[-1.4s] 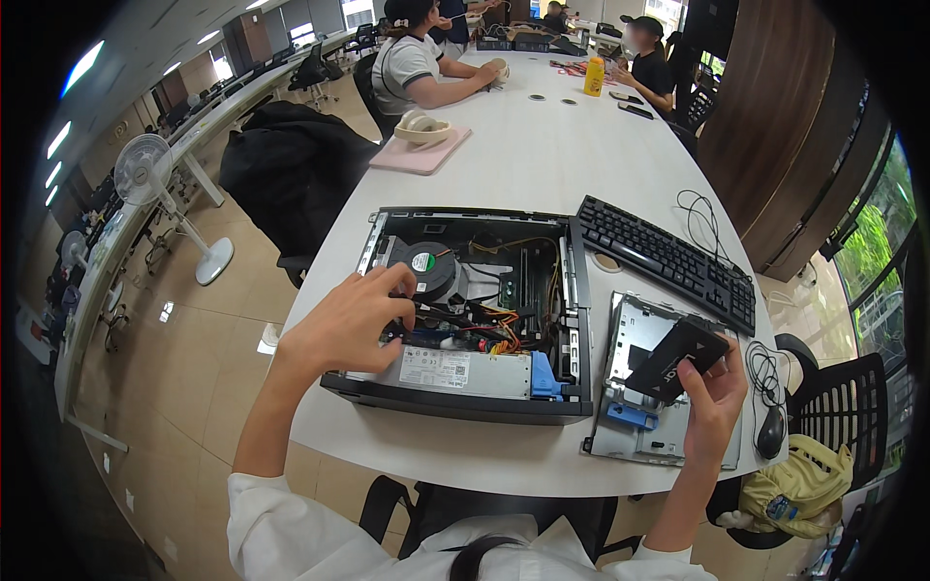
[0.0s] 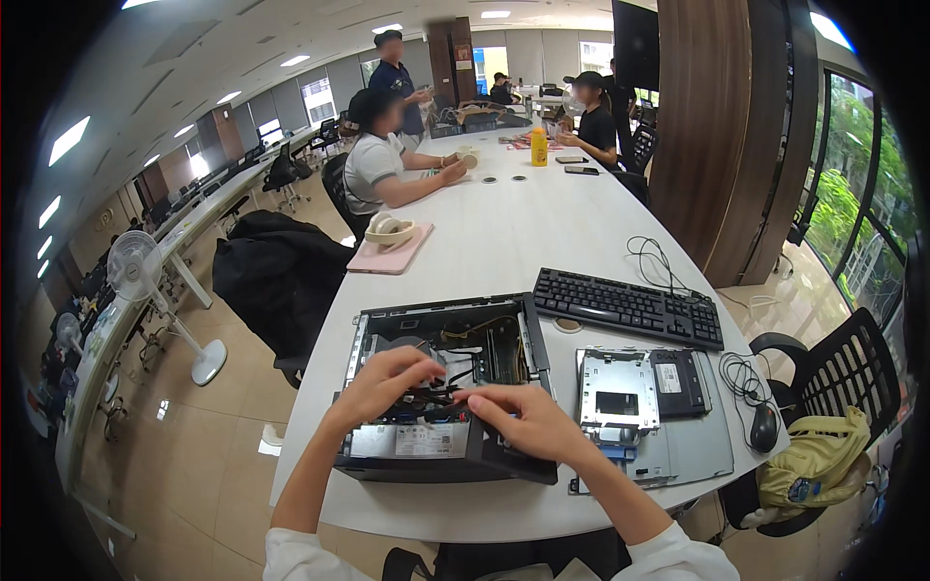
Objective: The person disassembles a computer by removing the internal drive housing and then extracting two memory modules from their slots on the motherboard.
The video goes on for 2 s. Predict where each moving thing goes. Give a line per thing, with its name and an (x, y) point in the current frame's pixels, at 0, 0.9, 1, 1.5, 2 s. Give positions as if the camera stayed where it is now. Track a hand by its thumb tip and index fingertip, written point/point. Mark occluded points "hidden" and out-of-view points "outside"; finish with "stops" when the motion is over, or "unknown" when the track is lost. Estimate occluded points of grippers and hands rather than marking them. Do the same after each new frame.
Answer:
black solid-state drive: (511, 453) (507, 485) stops
black internal computer cable: (448, 383) (443, 443) stops
left hand: (437, 375)/(442, 374) (453, 380)/(449, 344) (442, 370)/(444, 343) (439, 365)/(437, 353) (431, 345)/(431, 342)
right hand: (471, 406)/(458, 397) (473, 450)/(465, 434) (471, 452)/(464, 434) stops

